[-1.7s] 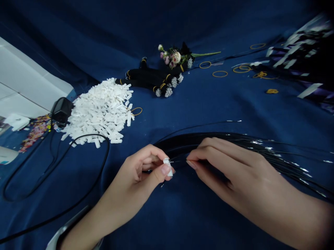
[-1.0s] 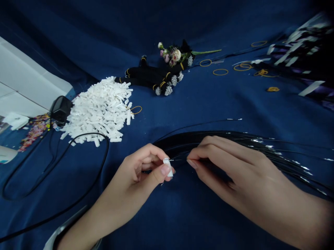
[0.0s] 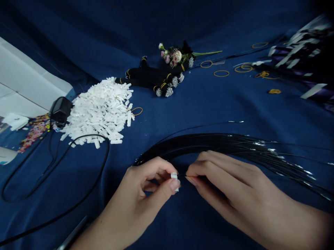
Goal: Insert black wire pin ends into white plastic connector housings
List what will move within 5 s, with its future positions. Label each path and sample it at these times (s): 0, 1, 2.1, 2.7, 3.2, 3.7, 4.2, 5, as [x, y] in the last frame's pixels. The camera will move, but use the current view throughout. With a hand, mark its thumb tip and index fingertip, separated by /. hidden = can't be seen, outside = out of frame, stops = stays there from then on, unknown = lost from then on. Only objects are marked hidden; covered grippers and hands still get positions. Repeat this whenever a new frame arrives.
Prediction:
white plastic connector housing: [175, 181] [162, 162] [167, 168] [167, 171] [170, 174] [168, 173] [169, 174] [158, 158]
black wire with metal pins: [184, 176] [186, 167] [191, 160] [185, 165] [187, 166] [187, 167] [186, 170] hidden
left hand: [177, 177]/[180, 184] [165, 158]/[165, 160] [169, 165]/[170, 167] [171, 165]/[169, 171] [174, 167]/[173, 171] [173, 167]/[171, 173] [171, 170]/[171, 174] [162, 153]/[161, 155]
right hand: [194, 176]/[190, 183] [196, 164]/[191, 169] [202, 159]/[197, 165] [198, 167]/[188, 172] [202, 167]/[196, 175] [201, 168]/[197, 177] [197, 170]/[196, 179] [189, 176]/[177, 168]

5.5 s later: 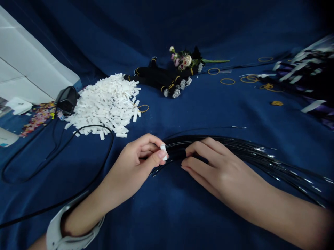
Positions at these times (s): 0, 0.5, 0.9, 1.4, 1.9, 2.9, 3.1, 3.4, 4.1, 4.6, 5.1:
white plastic connector housing: [164, 152] [164, 153] [164, 155] [168, 158] [168, 159] [157, 143] [159, 146] [162, 150] [170, 160] stops
black wire with metal pins: hidden [176, 183] [190, 158] [189, 162] [187, 165] hidden hidden hidden hidden hidden hidden
black wire with metal pins: hidden hidden hidden hidden hidden hidden hidden [184, 176] [186, 166] stops
left hand: [168, 149]/[167, 151] [168, 151]/[166, 152] [170, 148]/[166, 149] [172, 153]/[169, 154] [173, 154]/[171, 156] [160, 141]/[159, 143] [163, 143]/[161, 146] [165, 145]/[163, 147] [174, 155]/[172, 158] [175, 159]/[173, 161] [175, 159]/[175, 163]
right hand: [191, 162]/[187, 167] [186, 175]/[182, 181] [201, 159]/[195, 162] [198, 160]/[193, 164] [197, 164]/[193, 170] [183, 179]/[171, 161] [195, 172]/[176, 162] [192, 171]/[190, 176] [197, 168]/[191, 170] [198, 169]/[190, 169] [194, 168]/[187, 169]

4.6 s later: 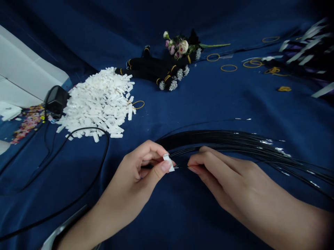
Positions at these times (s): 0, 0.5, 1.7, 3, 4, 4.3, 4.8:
white plastic connector housing: [169, 163] [170, 164] [155, 148] [159, 154] [160, 156] [162, 157] [163, 158]
black wire with metal pins: hidden hidden hidden [178, 190] [192, 160] [192, 159] [188, 164]
left hand: [173, 160]/[172, 163] [174, 161]/[174, 165] [157, 146]/[158, 150] [164, 149]/[161, 152] [165, 150]/[162, 153] [167, 151]/[163, 154] [168, 152]/[165, 155]
right hand: [200, 169]/[190, 170] [195, 168]/[187, 169] [196, 159]/[179, 155] [186, 182]/[184, 183] [204, 160]/[202, 164] [203, 159]/[202, 163] [197, 165]/[197, 171]

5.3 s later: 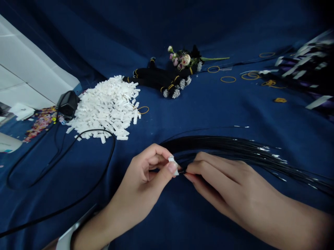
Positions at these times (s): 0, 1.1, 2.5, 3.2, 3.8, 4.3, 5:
white plastic connector housing: [173, 166] [129, 128] [164, 162] [166, 163] [166, 164] [169, 171] [150, 143]
black wire with metal pins: hidden [172, 170] [191, 160] [191, 160] [190, 161] [184, 165] hidden
left hand: [178, 160]/[174, 165] [132, 123]/[129, 127] [173, 165]/[166, 148] [175, 164]/[171, 152] [174, 167]/[168, 155] [173, 172]/[172, 156] [157, 146]/[149, 132]
right hand: [192, 172]/[189, 180] [196, 192]/[170, 183] [203, 158]/[198, 162] [204, 158]/[199, 162] [201, 161]/[197, 166] [193, 166]/[191, 168] [188, 180]/[174, 172]

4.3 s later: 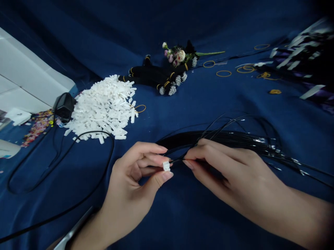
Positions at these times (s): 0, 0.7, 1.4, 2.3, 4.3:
white plastic connector housing: [166, 167] [147, 140] [146, 140] [161, 155] [170, 161]
black wire with metal pins: hidden hidden [161, 167] [177, 152] hidden
left hand: [171, 168]/[168, 152] [154, 143]/[146, 130] [154, 141]/[153, 133] [168, 158]/[167, 149] [177, 169]/[176, 156]
right hand: [190, 161]/[188, 163] [186, 174]/[172, 168] [171, 178]/[159, 173] [186, 153]/[184, 156] unknown

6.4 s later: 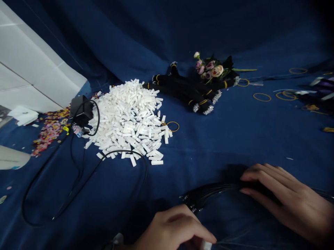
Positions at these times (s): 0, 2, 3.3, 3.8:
white plastic connector housing: [207, 245] hidden [69, 209] [81, 192]

